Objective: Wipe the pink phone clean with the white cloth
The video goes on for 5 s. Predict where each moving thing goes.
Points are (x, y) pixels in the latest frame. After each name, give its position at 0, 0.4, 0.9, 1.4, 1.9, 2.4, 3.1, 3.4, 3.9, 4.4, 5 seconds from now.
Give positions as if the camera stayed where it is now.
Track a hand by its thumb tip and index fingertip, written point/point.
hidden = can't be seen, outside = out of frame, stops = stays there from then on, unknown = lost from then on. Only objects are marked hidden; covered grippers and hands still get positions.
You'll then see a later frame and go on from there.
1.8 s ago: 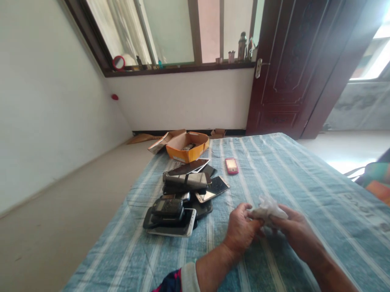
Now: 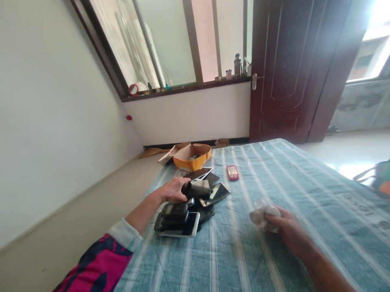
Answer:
black smartphone: (196, 189) (204, 185) (267, 209) (266, 216) (266, 213) (260, 214) (261, 214) (264, 209) (261, 212) (262, 210) (261, 208)
white cloth: (264, 215) (267, 212) (282, 204) (269, 210) (252, 216) (263, 204) (272, 209) (255, 218) (273, 216) (249, 207) (244, 207)
left hand: (186, 199)/(191, 188) (196, 195)/(199, 178) (258, 223)/(256, 204) (267, 225)/(262, 207) (254, 234)/(252, 206) (254, 233)/(250, 202) (251, 234)/(247, 199) (248, 232)/(248, 199) (249, 231)/(249, 200) (248, 230)/(247, 198) (244, 225)/(245, 196)
right hand: (263, 214)/(260, 214) (268, 210)/(264, 208) (289, 209)/(282, 204) (271, 221)/(269, 218) (259, 223)/(256, 226) (267, 212)/(266, 214) (277, 217)/(274, 220) (258, 226)/(255, 226) (276, 222)/(272, 222) (249, 216)/(249, 218) (245, 216)/(245, 216)

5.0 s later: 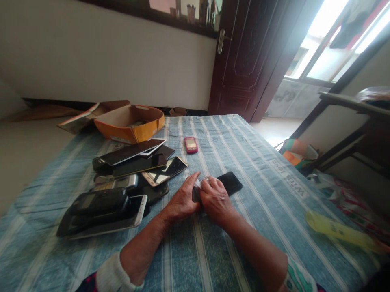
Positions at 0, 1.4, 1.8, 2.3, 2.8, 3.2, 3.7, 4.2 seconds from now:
white cloth: (200, 184) (210, 180) (217, 179) (204, 192) (204, 192) (198, 187) (198, 186) (236, 180)
left hand: (199, 202)/(201, 173) (194, 198)/(201, 176) (194, 197)/(201, 175) (195, 196)/(201, 175) (195, 196)/(201, 176) (196, 194)/(200, 175) stops
right hand: (200, 193)/(200, 193) (212, 187)/(210, 187) (219, 186)/(216, 185) (208, 200)/(204, 196) (208, 206)/(203, 201) (203, 197)/(201, 197) (201, 197)/(200, 195) (239, 189)/(234, 181)

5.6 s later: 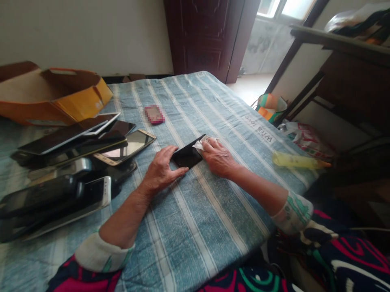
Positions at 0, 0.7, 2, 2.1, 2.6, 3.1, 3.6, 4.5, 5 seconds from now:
black smartphone: (190, 153) (194, 152) (191, 151) (192, 151) (187, 153) (186, 152) (188, 151) (194, 152) (199, 153)
white cloth: (199, 146) (192, 154) (180, 161) (178, 162) (205, 148) (204, 147) (191, 155) (190, 151) (188, 155)
right hand: (206, 155)/(200, 154) (197, 163)/(190, 162) (186, 171)/(178, 170) (181, 173)/(177, 174) (210, 152)/(201, 152) (210, 148)/(203, 149) (197, 162)/(187, 159) (193, 155)/(188, 155) (195, 160)/(189, 159)

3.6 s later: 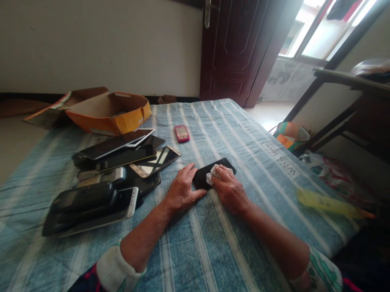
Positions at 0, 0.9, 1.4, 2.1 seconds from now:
right hand: (217, 183)/(208, 179) (214, 175)/(209, 175) (215, 181)/(210, 179) (216, 180)/(208, 177)

